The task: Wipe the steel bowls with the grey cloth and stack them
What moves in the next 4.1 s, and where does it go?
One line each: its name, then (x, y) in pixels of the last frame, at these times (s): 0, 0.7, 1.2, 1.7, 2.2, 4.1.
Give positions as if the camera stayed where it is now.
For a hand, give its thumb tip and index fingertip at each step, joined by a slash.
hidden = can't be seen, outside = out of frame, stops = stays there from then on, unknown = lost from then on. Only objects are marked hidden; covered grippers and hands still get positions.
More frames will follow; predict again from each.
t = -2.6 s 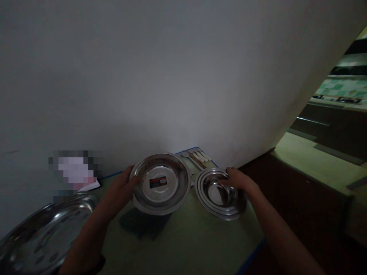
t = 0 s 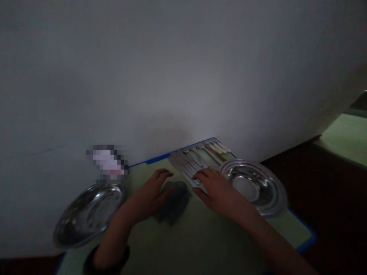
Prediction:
shiny steel bowl: (91, 213) (92, 199) (98, 201) (83, 198) (121, 185) hidden
grey cloth: (174, 202) (149, 208) (149, 208) (145, 210) (149, 210) (115, 172)
left hand: (172, 186)/(173, 176) (95, 221)/(92, 229) (93, 232)/(89, 235) (77, 220)/(85, 220) (103, 210)/(116, 205) unknown
right hand: (195, 189)/(192, 181) (157, 205)/(166, 203) (158, 204)/(167, 203) (154, 205)/(164, 205) (162, 192)/(166, 186) (130, 189)/(124, 177)

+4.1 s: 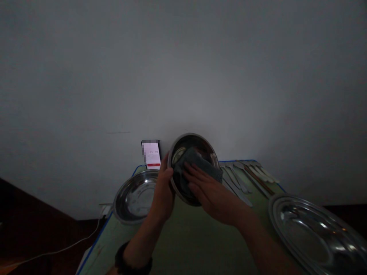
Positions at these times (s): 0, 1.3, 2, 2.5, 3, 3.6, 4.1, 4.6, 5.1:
shiny steel bowl: hidden (195, 168) (198, 171) (202, 197) (188, 158) (194, 191) (188, 164) (187, 172) (192, 159)
grey cloth: (198, 167) (182, 181) (207, 162) (214, 175) (203, 173) (210, 167) (207, 170) (206, 151) (215, 153)
right hand: (190, 186)/(181, 172) (182, 189)/(168, 174) (209, 161)/(215, 155) (212, 164)/(222, 153) (204, 163)/(206, 158) (212, 169)/(205, 158) (206, 163)/(209, 161) (208, 154)/(205, 148) (210, 148)/(215, 147)

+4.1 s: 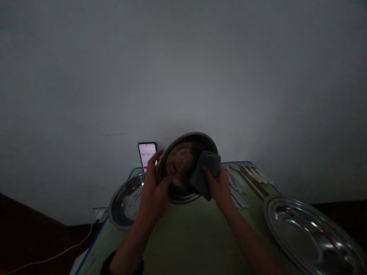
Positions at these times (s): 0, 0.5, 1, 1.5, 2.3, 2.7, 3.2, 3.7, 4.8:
shiny steel bowl: (187, 167) (185, 175) (191, 162) (197, 149) (190, 150) (190, 161) (184, 143) (194, 156) (182, 154)
grey cloth: (205, 173) (205, 154) (213, 155) (204, 161) (202, 161) (210, 153) (198, 157) (212, 152) (207, 153)
left hand: (172, 173)/(164, 152) (174, 184)/(178, 173) (177, 166)/(176, 147) (190, 163)/(180, 150) (182, 155)/(177, 147) (181, 157)/(176, 149) (179, 152)/(168, 141) (183, 163)/(177, 158) (169, 146)/(166, 140)
right hand: (205, 166)/(207, 163) (207, 157)/(203, 151) (208, 151)/(212, 149) (199, 156)/(202, 157) (202, 152)/(199, 154) (207, 151)/(209, 149) (200, 151)/(196, 154) (211, 148)/(214, 143) (202, 149)/(201, 152)

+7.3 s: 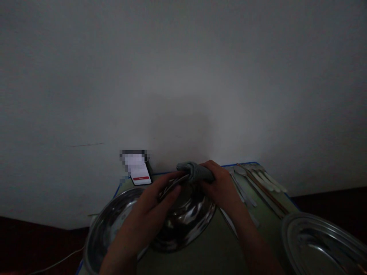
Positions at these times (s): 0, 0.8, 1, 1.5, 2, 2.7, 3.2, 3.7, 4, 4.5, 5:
shiny steel bowl: (182, 211) (187, 202) (186, 202) (172, 173) (187, 200) (174, 172) (184, 193) (180, 177) (178, 170) (185, 199) (172, 175)
grey cloth: (195, 172) (207, 164) (202, 169) (202, 176) (208, 165) (209, 167) (213, 159) (205, 171) (211, 166) (211, 161) (205, 173)
left hand: (180, 185)/(184, 174) (177, 194)/(177, 175) (180, 189)/(184, 175) (148, 166)/(152, 167) (178, 187)/(179, 171) (149, 172)/(148, 158) (171, 182)/(169, 165) unknown
right hand: (198, 178)/(194, 171) (207, 174)/(205, 173) (205, 181)/(200, 170) (197, 168)/(192, 170) (209, 174)/(206, 170) (200, 165)/(199, 166) (210, 170)/(208, 166) (199, 167)/(197, 166) (205, 168)/(205, 161) (206, 167)/(209, 165) (199, 171)/(198, 164)

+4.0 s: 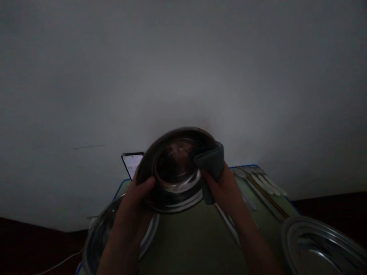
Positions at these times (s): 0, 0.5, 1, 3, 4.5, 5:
shiny steel bowl: (178, 170) (184, 198) (172, 175) (169, 162) (185, 204) (185, 200)
grey cloth: (210, 167) (210, 162) (204, 175) (201, 178) (205, 171) (173, 200)
left hand: (156, 174)/(159, 163) (174, 175)/(174, 165) (147, 171)/(151, 156) (146, 183)/(140, 181) (160, 188)/(162, 166) (157, 184)/(165, 164)
right hand: (204, 169)/(205, 162) (205, 169)/(208, 167) (198, 172)/(197, 166) (195, 174)/(193, 169) (202, 178)/(196, 163) (169, 215)/(158, 202)

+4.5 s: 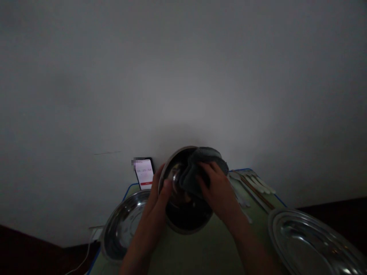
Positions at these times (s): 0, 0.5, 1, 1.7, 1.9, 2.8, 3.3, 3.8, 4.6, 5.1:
shiny steel bowl: (186, 189) (186, 188) (194, 198) (180, 192) (194, 202) (193, 196) (181, 181) (169, 182) (184, 208) (178, 204)
grey cloth: (201, 168) (177, 189) (198, 175) (188, 186) (196, 181) (195, 180) (168, 216) (193, 170) (196, 169) (202, 191)
left hand: (169, 176)/(169, 164) (166, 174)/(171, 164) (182, 185)/(183, 166) (163, 182)/(164, 164) (180, 187)/(180, 167) (178, 185)/(175, 168) (145, 171)/(165, 172) (141, 176)/(148, 165) (168, 185)/(173, 172) (156, 177)/(167, 176)
right hand: (198, 173)/(194, 162) (175, 200)/(167, 190) (193, 175)/(191, 168) (189, 183)/(183, 178) (189, 176)/(188, 175) (199, 174)/(194, 170) (163, 217)/(157, 205) (196, 175)/(195, 159) (198, 171)/(198, 164) (201, 174)/(208, 153)

